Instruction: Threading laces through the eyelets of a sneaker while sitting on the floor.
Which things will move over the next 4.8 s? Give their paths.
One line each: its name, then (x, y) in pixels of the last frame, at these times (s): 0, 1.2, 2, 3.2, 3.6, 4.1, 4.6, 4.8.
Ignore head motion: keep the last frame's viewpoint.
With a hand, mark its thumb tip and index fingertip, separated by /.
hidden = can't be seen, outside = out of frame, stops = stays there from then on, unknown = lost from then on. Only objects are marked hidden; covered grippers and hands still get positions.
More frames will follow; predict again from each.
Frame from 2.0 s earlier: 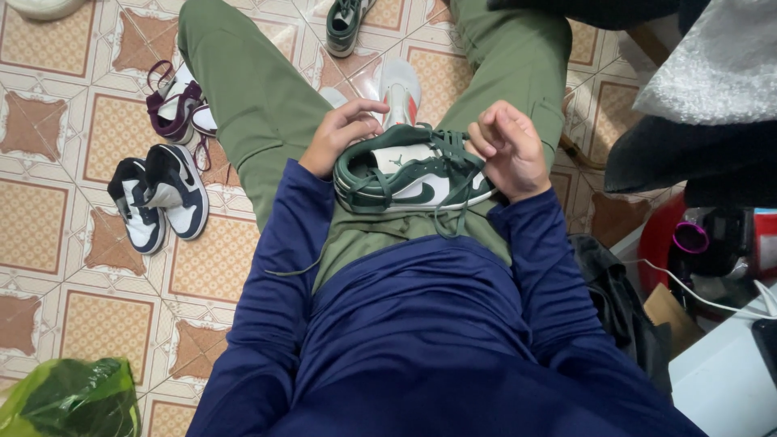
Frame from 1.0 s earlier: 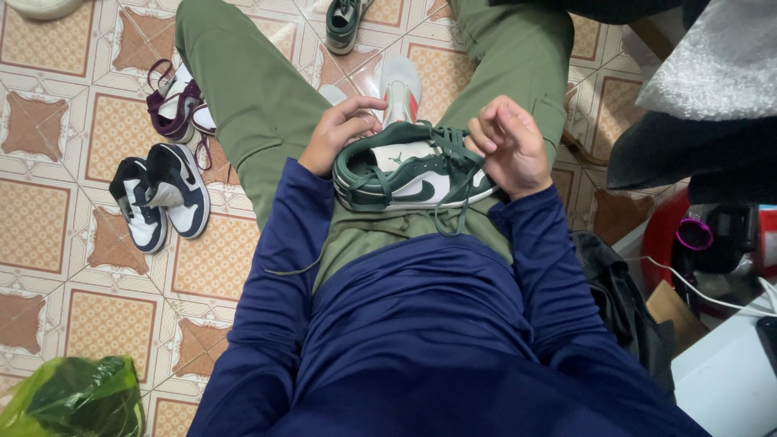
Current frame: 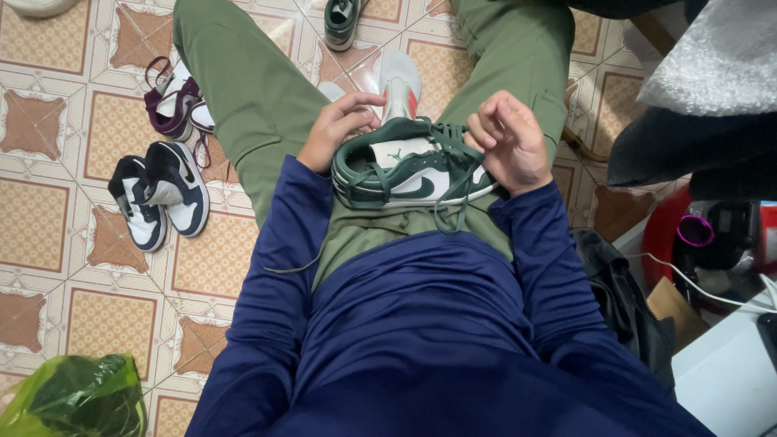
green and white sneaker: (412, 169) (411, 169) (412, 166) (417, 198) (415, 188) (415, 183) stops
dark green shoelace: (449, 152) (449, 152) (446, 150) (452, 187) (448, 175) (445, 157) (439, 152) (436, 149)
left hand: (368, 114)/(380, 101) (367, 113)/(379, 100) (365, 113)/(379, 99) (366, 198)/(410, 186) (364, 165)/(406, 154) (385, 155)/(408, 141) (383, 144)/(404, 128) (381, 140)/(402, 123)
right hand: (502, 103)/(488, 111) (516, 97)/(506, 109) (464, 117)/(442, 120) (447, 163)/(435, 164) (436, 136)/(429, 143) (454, 129)/(447, 128) (421, 151)/(436, 156) (426, 146)/(436, 153)

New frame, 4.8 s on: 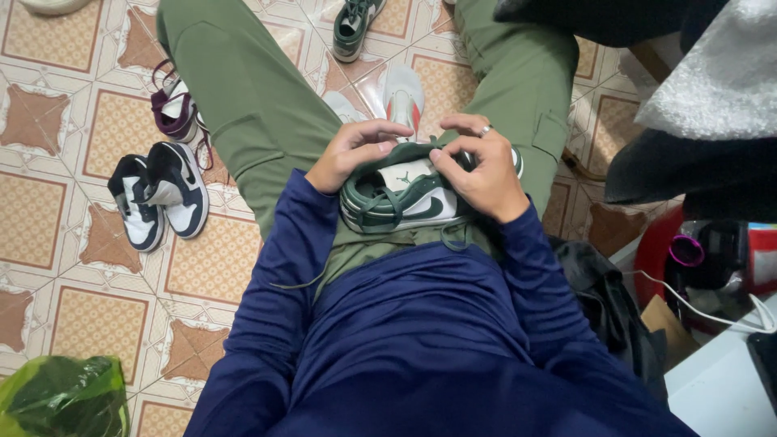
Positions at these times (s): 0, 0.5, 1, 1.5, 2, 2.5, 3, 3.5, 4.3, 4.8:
dark green shoelace: (443, 158) (443, 156) (448, 153) (456, 151) (468, 150) (474, 148) (469, 162) stops
left hand: (390, 146)/(412, 131) (389, 142)/(407, 126) (392, 141)/(408, 127) (383, 130)/(397, 123) stops
right hand: (435, 155)/(444, 162) (435, 152)/(433, 159) (455, 152)/(450, 162) (462, 138)/(457, 152) (489, 130)/(479, 151) (514, 126)/(507, 147) (522, 114)/(508, 131) (494, 120)/(482, 134) (493, 118)/(482, 133) (500, 116)/(487, 132)

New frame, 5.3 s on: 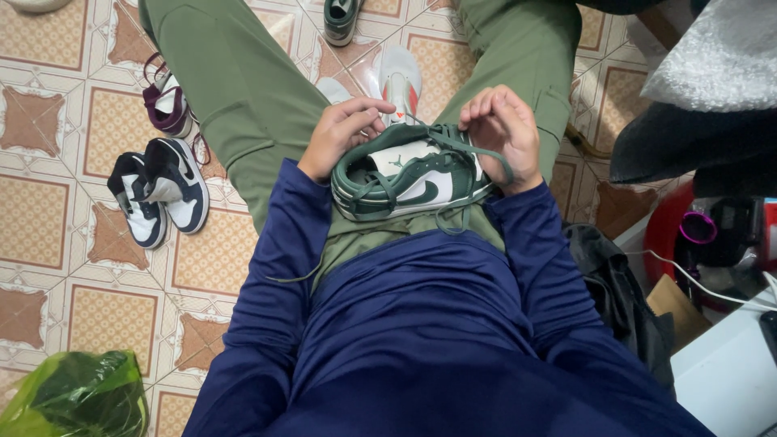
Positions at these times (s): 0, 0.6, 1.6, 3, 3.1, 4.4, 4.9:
dark green shoelace: (465, 148) (464, 149) (464, 149) (444, 149) (445, 149) (460, 151) (475, 127)
left hand: (374, 111)/(390, 108) (373, 111)/(389, 108) (371, 114)/(391, 110) (373, 110)/(388, 108) (373, 110)/(388, 108) (385, 126)/(383, 113) (388, 132)/(387, 113)
right hand: (500, 95)/(485, 111) (501, 94)/(486, 110) (500, 94)/(490, 108) (426, 140)/(434, 140) (427, 137)/(433, 141) (464, 153)/(464, 165) (505, 98)/(504, 113)

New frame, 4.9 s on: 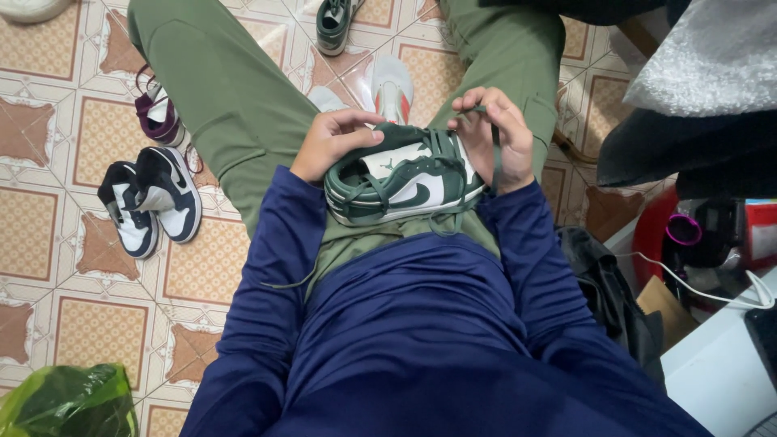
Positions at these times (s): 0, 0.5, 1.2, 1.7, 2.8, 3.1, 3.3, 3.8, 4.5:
dark green shoelace: (464, 134) (452, 142) (444, 153) (444, 153) (440, 161) (447, 159) (448, 137) (434, 155) (431, 153)
left hand: (380, 139)/(378, 121) (377, 143)/(385, 130) (378, 150)/(379, 136) (385, 154)/(386, 140) (383, 145)/(384, 136) (382, 145)/(383, 135) (383, 144)/(384, 132) (383, 140)/(382, 126) (381, 136)/(383, 123)
right hand: (491, 105)/(491, 120) (457, 111)/(455, 103) (549, 42)/(528, 32) (497, 95)/(494, 96) (450, 175)/(446, 159) (457, 162)/(451, 145) (510, 114)/(523, 80) (442, 154)/(431, 146) (432, 164)/(428, 163)

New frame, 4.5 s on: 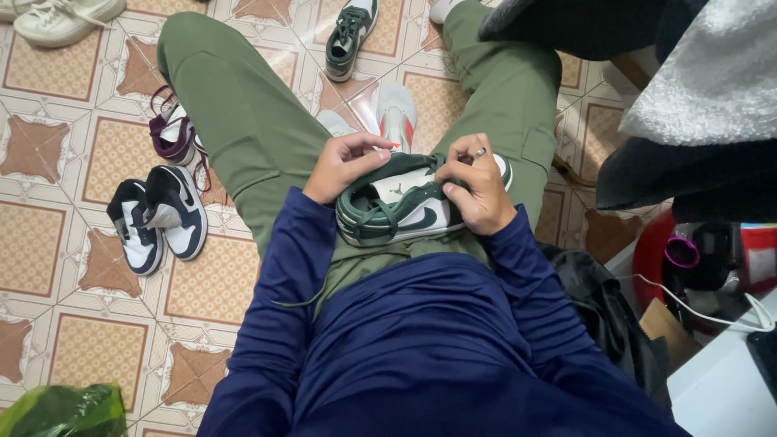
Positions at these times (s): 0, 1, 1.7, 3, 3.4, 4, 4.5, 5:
left hand: (389, 156)/(390, 144) (387, 153)/(391, 142) (386, 142)/(389, 132) (383, 143)/(390, 141) (375, 146)/(383, 147) stops
right hand: (439, 184)/(436, 183) (495, 127)/(512, 104) (496, 131)/(495, 102) (451, 174)/(440, 168) (449, 174)/(441, 179) (436, 191)/(442, 182) (446, 181)/(451, 180) (446, 166)/(436, 165)

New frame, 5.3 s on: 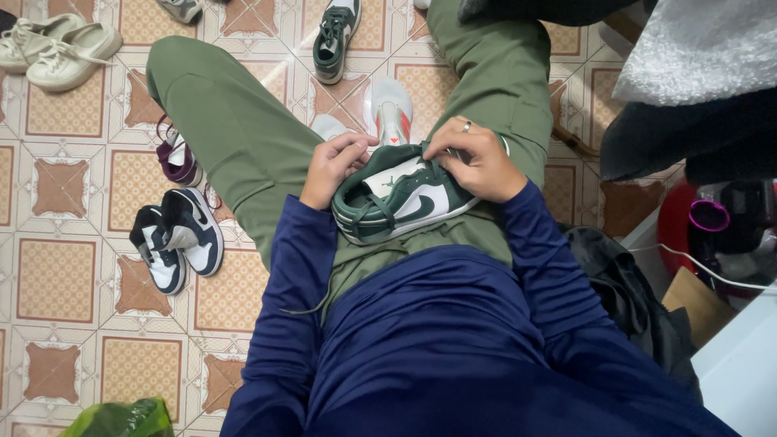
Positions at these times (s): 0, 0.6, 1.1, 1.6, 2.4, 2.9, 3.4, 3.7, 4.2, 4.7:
dark green shoelace: (430, 160) (436, 158) (441, 153) (438, 160) (444, 148) (440, 152) (440, 149) (444, 143) stops
right hand: (436, 157)/(426, 158) (427, 159)/(431, 155) (436, 144)/(434, 145) (428, 172)/(434, 161) (444, 146)/(452, 127) (444, 174)/(438, 168) (434, 167)/(444, 168) (444, 156)/(453, 160) (446, 147)/(451, 154) (433, 178)/(430, 162)

